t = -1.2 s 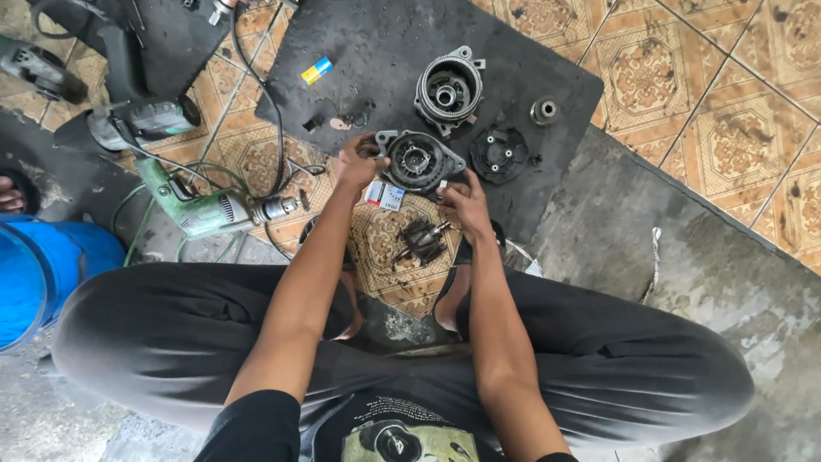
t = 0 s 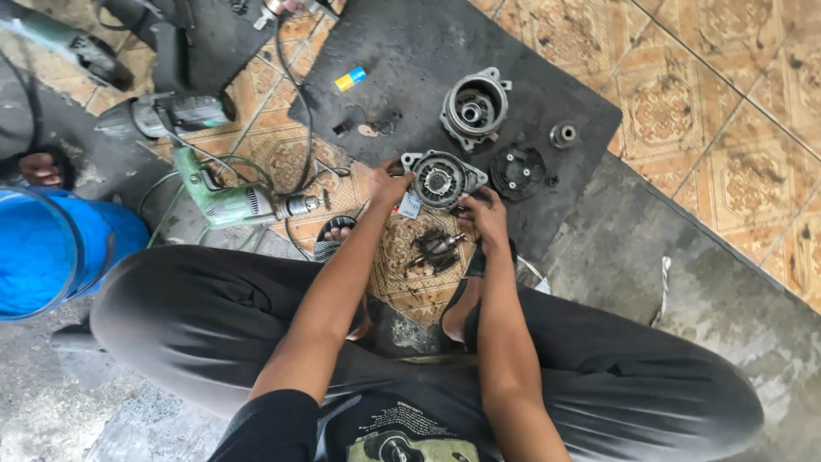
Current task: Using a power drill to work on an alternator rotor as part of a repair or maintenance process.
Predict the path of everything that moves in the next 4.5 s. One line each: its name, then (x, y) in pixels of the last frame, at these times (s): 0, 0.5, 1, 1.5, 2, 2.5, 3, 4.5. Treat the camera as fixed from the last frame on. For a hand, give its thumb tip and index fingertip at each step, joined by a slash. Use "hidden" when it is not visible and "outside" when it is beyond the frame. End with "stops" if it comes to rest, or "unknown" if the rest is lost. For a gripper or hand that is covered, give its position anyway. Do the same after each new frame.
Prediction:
left hand: (416, 175)/(404, 163) (427, 166)/(410, 144) (419, 179)/(405, 167) (418, 180)/(404, 167) (419, 181)/(407, 168) (419, 182)/(407, 168) (419, 182)/(407, 168) (389, 190)/(382, 190)
right hand: (459, 200)/(481, 189) (462, 196)/(475, 193) (461, 198)/(481, 194) (434, 197)/(446, 178) (435, 194)/(444, 174) (435, 194)/(444, 173) (435, 196)/(442, 174) (436, 273)/(415, 235)

